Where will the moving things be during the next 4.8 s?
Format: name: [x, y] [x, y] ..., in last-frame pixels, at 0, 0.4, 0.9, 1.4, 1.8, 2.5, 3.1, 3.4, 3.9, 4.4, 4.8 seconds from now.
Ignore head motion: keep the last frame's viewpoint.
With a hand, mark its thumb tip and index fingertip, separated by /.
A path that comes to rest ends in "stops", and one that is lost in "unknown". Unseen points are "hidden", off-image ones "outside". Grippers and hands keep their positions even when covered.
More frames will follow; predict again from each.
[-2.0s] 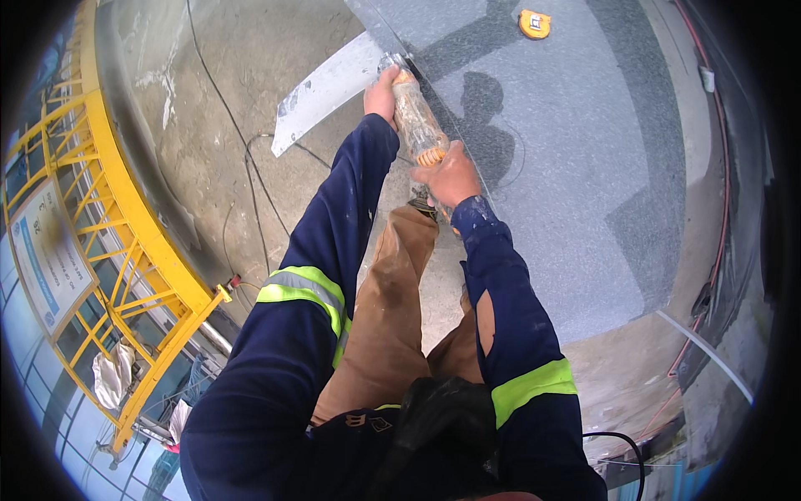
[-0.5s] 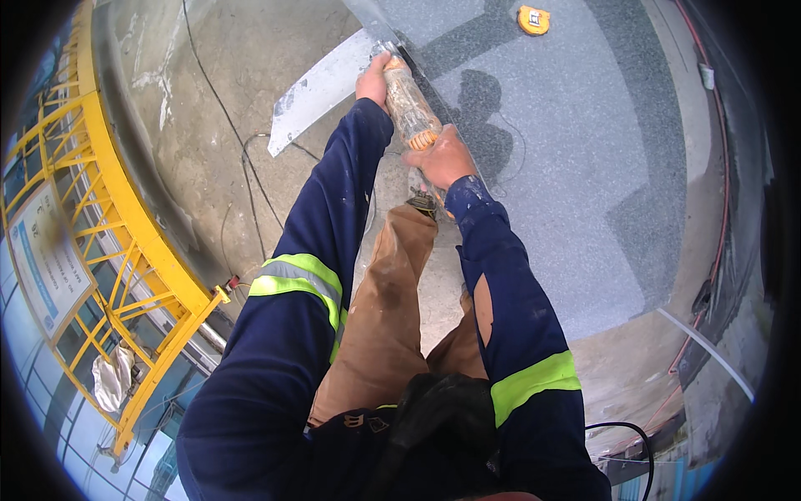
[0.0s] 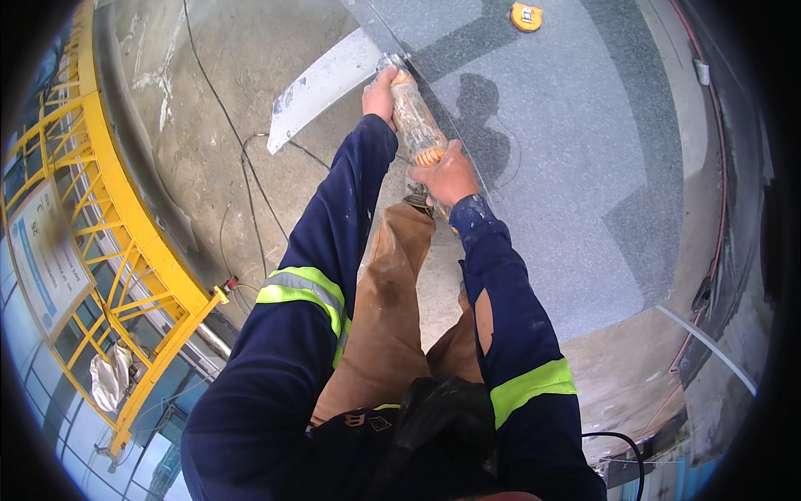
dusty orange angle grinder: [417, 123] [419, 128] [419, 130] [412, 113] [418, 122] [422, 133] [424, 135] [416, 123] [417, 121] [425, 137] [427, 141]
left hand: [390, 67]/[400, 77] [393, 71]/[400, 82] [391, 73]/[400, 82] [383, 58]/[397, 68] [389, 66]/[401, 74] [392, 77]/[405, 85] [398, 78]/[399, 87] [386, 67]/[401, 75] [389, 67]/[402, 73] [399, 80]/[410, 89] [401, 83]/[400, 91]
right hand: [411, 170]/[443, 156] [412, 177]/[446, 163] [416, 181]/[448, 166] [407, 162]/[439, 145] [411, 170]/[443, 155] [418, 183]/[450, 169] [420, 186]/[452, 172] [412, 173]/[443, 156] [413, 170]/[444, 154] [419, 186]/[451, 173] [424, 192]/[455, 177]

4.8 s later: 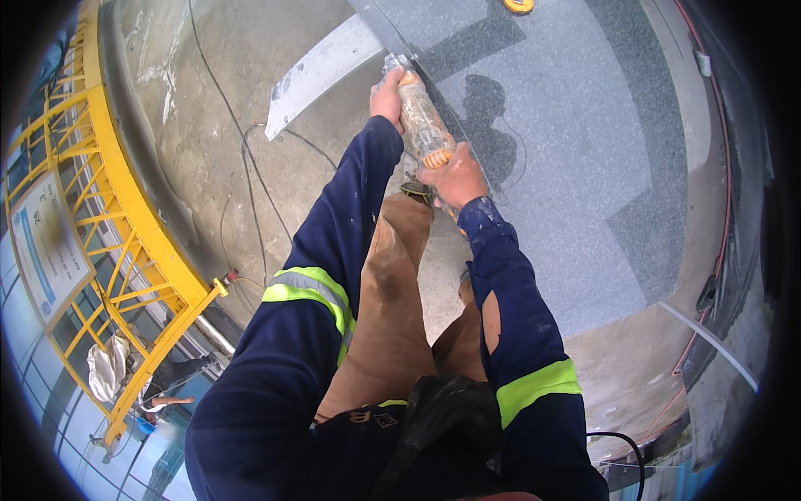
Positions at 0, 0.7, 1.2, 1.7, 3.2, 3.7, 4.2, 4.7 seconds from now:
dusty orange angle grinder: [423, 124] [422, 119] [410, 99] [420, 120] [425, 128] [415, 107] [421, 122] [425, 128]
left hand: [397, 68]/[397, 78] [395, 64]/[407, 72] [384, 48]/[399, 58] [393, 65]/[404, 72] [401, 72]/[408, 81] [389, 55]/[402, 63] [394, 67]/[407, 77] [399, 71]/[412, 80]
right hand: [418, 173]/[452, 160] [414, 168]/[447, 156] [405, 147]/[439, 132] [413, 168]/[445, 155] [422, 177]/[450, 164] [411, 155]/[443, 139] [418, 171]/[447, 158] [418, 176]/[451, 163]

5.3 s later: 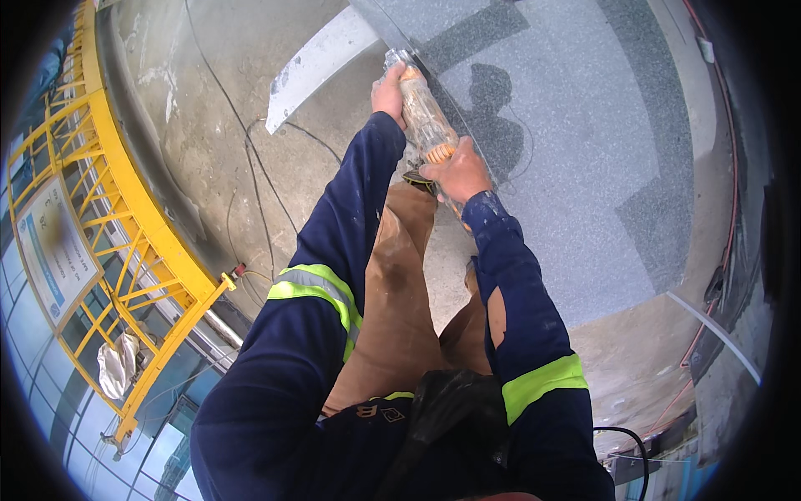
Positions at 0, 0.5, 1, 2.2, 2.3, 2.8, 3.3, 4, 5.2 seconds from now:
dusty orange angle grinder: [425, 119] [415, 97] [426, 118] [419, 105] [419, 105] [427, 120] [430, 127] [424, 111] [435, 135]
left hand: [396, 64]/[408, 71] [386, 45]/[400, 53] [398, 63]/[411, 71] [391, 54]/[405, 62] [391, 54]/[405, 61] [399, 65]/[413, 72] [403, 72]/[416, 78] [394, 58]/[408, 66] [407, 79]/[420, 87]
right hand: [424, 170]/[454, 156] [412, 145]/[445, 127] [422, 167]/[453, 155] [416, 156]/[446, 137] [415, 155]/[446, 137] [422, 169]/[455, 155] [427, 178]/[458, 163] [422, 162]/[451, 144] [431, 186]/[462, 171]

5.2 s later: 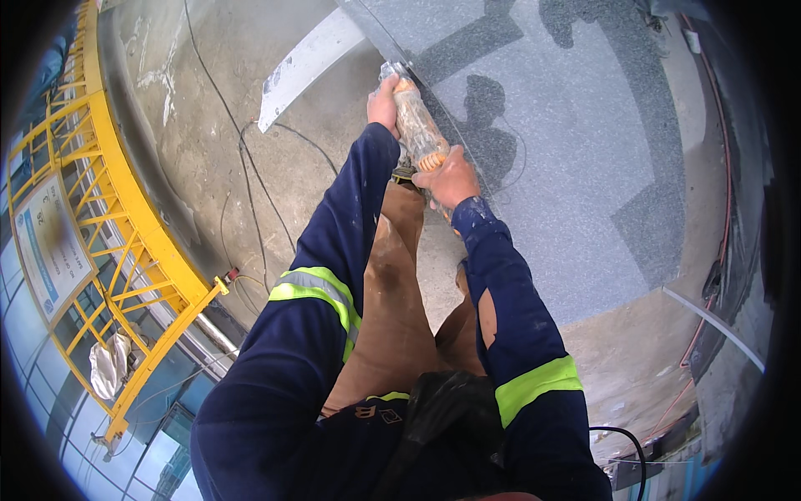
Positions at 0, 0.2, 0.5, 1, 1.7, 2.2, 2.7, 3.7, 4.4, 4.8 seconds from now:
dusty orange angle grinder: [419, 128] [421, 130] [417, 122] [410, 105] [420, 127] [424, 133] [418, 124] [422, 132] [427, 140] [419, 125]
left hand: [391, 75]/[405, 84] [392, 77]/[406, 87] [391, 70]/[405, 79] [384, 58]/[398, 66] [392, 74]/[401, 84] [396, 80]/[398, 89] [392, 72]/[406, 79] [396, 80]/[409, 90] [401, 87]/[413, 95] [392, 74]/[405, 81]
right hand: [415, 177]/[446, 163] [416, 179]/[448, 165] [413, 171]/[444, 157] [408, 152]/[437, 135] [417, 176]/[446, 162] [419, 181]/[450, 165] [415, 173]/[446, 158] [418, 182]/[450, 168] [423, 191]/[453, 175] [415, 174]/[446, 159]

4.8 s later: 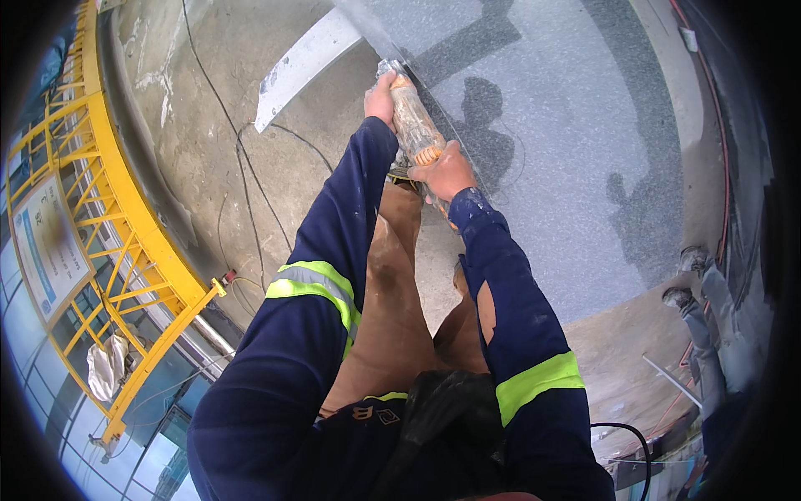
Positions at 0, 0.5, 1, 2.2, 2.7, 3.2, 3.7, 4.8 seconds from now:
dusty orange angle grinder: [414, 123] [416, 125] [424, 138] [422, 138] [426, 146] [416, 126] [421, 132] [430, 151]
left hand: [387, 73]/[401, 80] [389, 74]/[401, 81] [397, 84]/[403, 94] [396, 86]/[410, 94] [399, 92]/[412, 100] [389, 73]/[402, 81] [393, 80]/[407, 88] [403, 98]/[416, 106]
right hand: [410, 171]/[442, 157] [412, 172]/[442, 158] [419, 187]/[450, 172] [420, 188]/[451, 173] [424, 196]/[453, 180] [414, 176]/[445, 160] [418, 183]/[446, 165] [429, 202]/[458, 185]

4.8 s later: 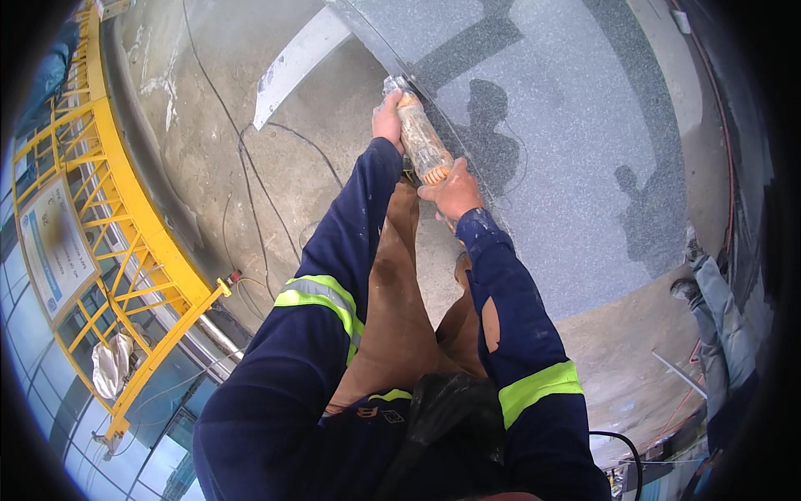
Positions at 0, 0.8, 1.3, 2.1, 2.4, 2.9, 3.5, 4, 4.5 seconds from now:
dusty orange angle grinder: [423, 140] [408, 117] [420, 139] [418, 134] [410, 119] [423, 140] [430, 150] [435, 155] [429, 149]
left hand: [394, 89]/[408, 98] [383, 70]/[398, 78] [393, 89]/[408, 96] [390, 83]/[405, 91] [383, 72]/[398, 80] [395, 90]/[409, 97] [401, 99]/[416, 107] [407, 103]/[410, 111] [401, 96]/[413, 102]
right hand: [422, 189]/[452, 173] [410, 163]/[440, 145] [420, 188]/[450, 171] [417, 182]/[446, 165] [409, 166]/[438, 150] [422, 189]/[451, 173] [429, 201]/[456, 185] [433, 204]/[461, 188] [427, 198]/[455, 182]

